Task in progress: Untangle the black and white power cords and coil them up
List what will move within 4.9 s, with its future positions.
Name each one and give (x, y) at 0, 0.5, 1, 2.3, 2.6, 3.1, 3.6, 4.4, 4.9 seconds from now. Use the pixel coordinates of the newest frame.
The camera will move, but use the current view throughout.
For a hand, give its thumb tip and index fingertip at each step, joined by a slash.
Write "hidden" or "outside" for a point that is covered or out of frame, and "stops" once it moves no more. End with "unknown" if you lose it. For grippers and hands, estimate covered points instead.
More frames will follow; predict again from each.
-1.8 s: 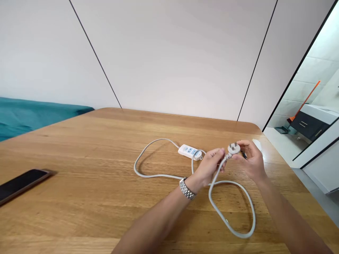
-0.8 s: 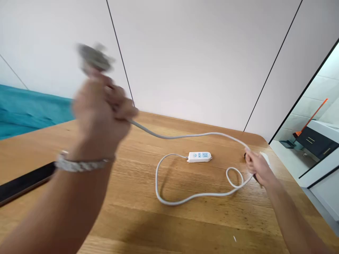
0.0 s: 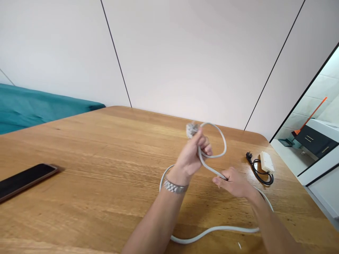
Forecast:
white power strip with white cord: (212, 169) (213, 151) (205, 162) (202, 150) (203, 148) (218, 158) (200, 149) stops
left hand: (204, 123)/(194, 146) (216, 139)/(197, 149) (207, 124)/(201, 144) (246, 151)/(229, 165) (230, 140)/(220, 153) (214, 129)/(205, 145) (181, 119)/(175, 135) (241, 153)/(230, 166) (185, 115)/(185, 128)
right hand: (212, 180)/(226, 185) (260, 143)/(256, 154) (201, 186)/(210, 190) (252, 149)/(251, 145) (219, 170)/(220, 144) (234, 154)/(228, 152) (244, 148)/(239, 153) (224, 169)/(234, 179) (169, 250)/(178, 240)

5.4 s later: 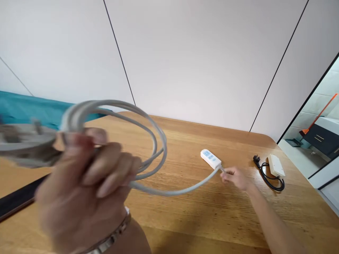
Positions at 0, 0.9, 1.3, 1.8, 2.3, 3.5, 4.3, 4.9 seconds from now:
white power strip with white cord: (210, 159) (233, 149) (223, 159) (236, 185) (232, 187) (276, 191) (293, 187) (293, 187)
left hand: (80, 131)/(104, 150) (237, 147)/(225, 158) (222, 137)/(213, 148) (211, 145)/(209, 150) unknown
right hand: (220, 174)/(224, 182) (224, 171)/(223, 175) (216, 193)/(217, 172) (245, 190)/(236, 179) (236, 183)/(225, 183) (276, 207)/(263, 188) (265, 187)/(266, 171) (253, 162)/(260, 162)

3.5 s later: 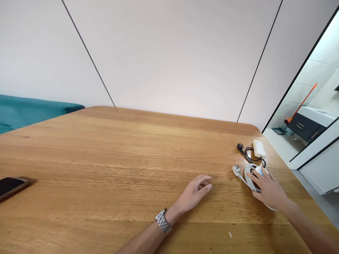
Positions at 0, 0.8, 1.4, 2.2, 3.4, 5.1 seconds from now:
white power strip with white cord: (255, 175) (270, 171) (270, 171) (256, 171) (229, 165) (186, 158)
cream power strip with black cord: (257, 150) (257, 150) (257, 150) (228, 147) (235, 158) (244, 152)
left hand: (212, 184)/(213, 180) (197, 179)/(197, 186) (199, 181)/(198, 187) (253, 154)/(248, 150) outside unknown
right hand: (255, 189)/(246, 173) (246, 173)/(248, 158) (238, 151)/(245, 151) (227, 138)/(228, 135) (222, 163)/(221, 153) (179, 176)/(182, 161)

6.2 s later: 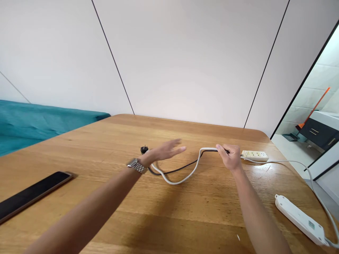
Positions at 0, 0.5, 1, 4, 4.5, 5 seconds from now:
white power strip with white cord: (202, 151) (252, 155) (226, 160) (220, 194) (242, 200) (236, 203)
cream power strip with black cord: (254, 156) (255, 156) (247, 155) (232, 166) (227, 168) (223, 164)
left hand: (186, 150)/(180, 147) (237, 127)/(222, 126) (219, 102)/(200, 112) (203, 142)/(206, 145) (232, 155)/(230, 160) (226, 152)/(220, 161)
right hand: (218, 143)/(227, 156) (200, 144)/(198, 140) (245, 184)/(254, 194) unknown

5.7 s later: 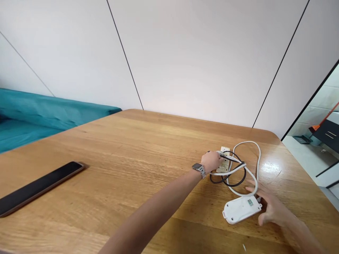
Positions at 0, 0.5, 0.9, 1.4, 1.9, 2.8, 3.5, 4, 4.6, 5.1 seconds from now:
white power strip with white cord: (242, 208) (231, 181) (222, 168) (170, 140) (153, 142) stops
cream power strip with black cord: (225, 162) (218, 151) (213, 147) (157, 131) (134, 131) stops
left hand: (223, 160)/(220, 164) (238, 191)/(234, 158) (228, 171)/(224, 160) (178, 138)/(170, 137) (193, 156)/(189, 148) (196, 161)/(193, 153) stops
right hand: (254, 218)/(245, 188) (236, 185)/(238, 172) (247, 172)/(245, 169) (247, 170)/(246, 171) (254, 164)/(253, 172) (262, 163)/(267, 174) (261, 163)/(265, 174) (261, 161)/(265, 173) (259, 162)/(262, 173) (258, 162)/(262, 172)

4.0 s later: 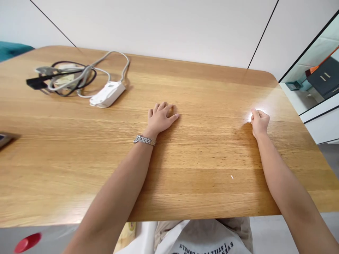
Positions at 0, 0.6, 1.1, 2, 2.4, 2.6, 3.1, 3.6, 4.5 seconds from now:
left hand: (178, 114)/(174, 107) (178, 114)/(174, 106) (178, 114)/(174, 106) (178, 115)/(174, 107) (178, 115)/(174, 107) (178, 115)/(174, 107) (178, 115)/(175, 107) (182, 117)/(176, 122) (185, 126)/(178, 127)

